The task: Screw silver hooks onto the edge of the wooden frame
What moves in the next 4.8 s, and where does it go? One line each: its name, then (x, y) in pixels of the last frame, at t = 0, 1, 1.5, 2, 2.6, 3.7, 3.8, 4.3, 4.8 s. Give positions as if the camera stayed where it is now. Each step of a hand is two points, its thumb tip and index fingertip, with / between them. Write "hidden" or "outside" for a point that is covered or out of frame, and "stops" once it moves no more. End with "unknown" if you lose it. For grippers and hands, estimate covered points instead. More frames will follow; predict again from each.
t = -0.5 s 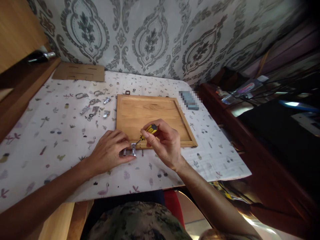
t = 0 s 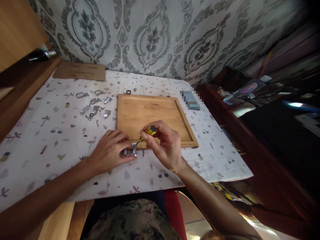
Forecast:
yellow and black screwdriver: (147, 133) (146, 130) (145, 130) (146, 130) (147, 130) (148, 130) (149, 130) (152, 128) (152, 129)
left hand: (135, 156)/(130, 148) (134, 157)/(131, 148) (107, 121)/(110, 121) (87, 106)/(93, 104) (94, 107)/(97, 111) (130, 142)/(128, 143) (134, 144)/(132, 145) (133, 146)/(135, 148) (135, 144)/(135, 151)

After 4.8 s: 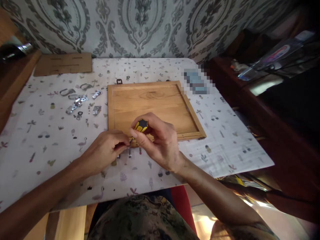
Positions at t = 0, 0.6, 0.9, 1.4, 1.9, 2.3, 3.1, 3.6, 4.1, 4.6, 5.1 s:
yellow and black screwdriver: (140, 127) (141, 129) (141, 129) (141, 129) (140, 130) (140, 130) (140, 152) (140, 152) (145, 146) (144, 143) (143, 142)
left hand: (128, 143)/(128, 151) (127, 142)/(129, 148) (127, 142)/(131, 148) (125, 143)/(133, 148) (115, 144)/(127, 145) (116, 145)/(126, 146) (116, 144)/(125, 146) (114, 144)/(125, 147) (116, 144)/(124, 148) (114, 144)/(124, 147) (112, 144)/(125, 147)
right hand: (129, 132)/(132, 131) (131, 132)/(133, 132) (130, 132)/(132, 132) (128, 134)/(132, 134) (128, 133)/(132, 132) (129, 133)/(131, 132) (134, 152)/(132, 154) (138, 155)/(135, 154) (134, 154)/(138, 154) (127, 147)/(131, 147) (129, 145)/(131, 148)

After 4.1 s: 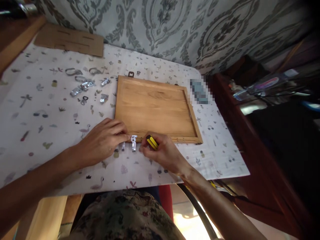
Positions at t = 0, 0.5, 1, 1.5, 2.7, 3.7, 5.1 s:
yellow and black screwdriver: (152, 142) (152, 139) (150, 139) (147, 140) (176, 137) (161, 139) (156, 134)
right hand: (140, 148)/(144, 149) (135, 141)/(137, 141) (135, 139)/(136, 142) (136, 140)/(135, 144) (179, 136)/(163, 133) (154, 142)/(150, 139) (142, 138)/(144, 129)

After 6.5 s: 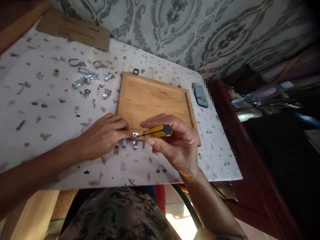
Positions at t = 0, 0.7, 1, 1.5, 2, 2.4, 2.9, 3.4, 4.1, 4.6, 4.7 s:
yellow and black screwdriver: (154, 132) (161, 132) (159, 134) (163, 133) (156, 128) (158, 136) (157, 133) (160, 128) (162, 125) (162, 128) (162, 131)
left hand: (119, 132)/(133, 138) (121, 131)/(132, 138) (121, 131)/(133, 137) (121, 131)/(131, 138) (120, 132)/(133, 138) (121, 130)/(130, 139) (122, 130)/(129, 139) (126, 129)/(130, 139) stops
right hand: (142, 139)/(146, 131) (147, 135)/(159, 130) (151, 140)/(152, 128) (153, 136)/(156, 130) (146, 139)/(150, 130) (152, 142)/(151, 129) (146, 138)/(154, 131) (149, 139)/(156, 128) (154, 129)/(153, 123) (154, 137)/(152, 120) (153, 138)/(149, 126)

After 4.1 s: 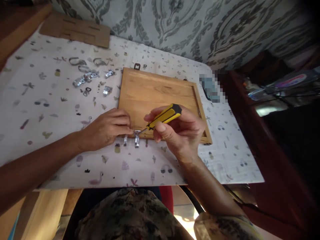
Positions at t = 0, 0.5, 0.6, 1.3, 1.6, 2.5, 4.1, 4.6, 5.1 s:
yellow and black screwdriver: (162, 119) (163, 121) (162, 125) (155, 122) (156, 123) (148, 137) (174, 126) (170, 127) (168, 128)
right hand: (153, 122)/(153, 117) (153, 132)/(151, 113) (152, 133)/(148, 121) (141, 131)/(144, 127) (141, 132)/(145, 127) (131, 143)/(143, 146) (181, 124)/(164, 125) (174, 126)/(162, 127) (158, 129)/(156, 127)

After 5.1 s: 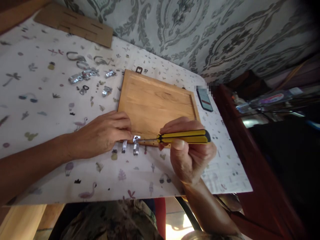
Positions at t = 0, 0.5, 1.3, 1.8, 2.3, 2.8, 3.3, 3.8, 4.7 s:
yellow and black screwdriver: (177, 137) (173, 136) (169, 137) (171, 141) (172, 144) (173, 129) (184, 127) (180, 128) (170, 128)
right hand: (167, 138)/(162, 134) (159, 142)/(157, 135) (151, 146)/(159, 135) (157, 149)/(161, 137) (168, 160)/(157, 142) (165, 138)/(167, 127) (184, 127)/(176, 123) (176, 131)/(172, 125) (158, 135)/(155, 132)

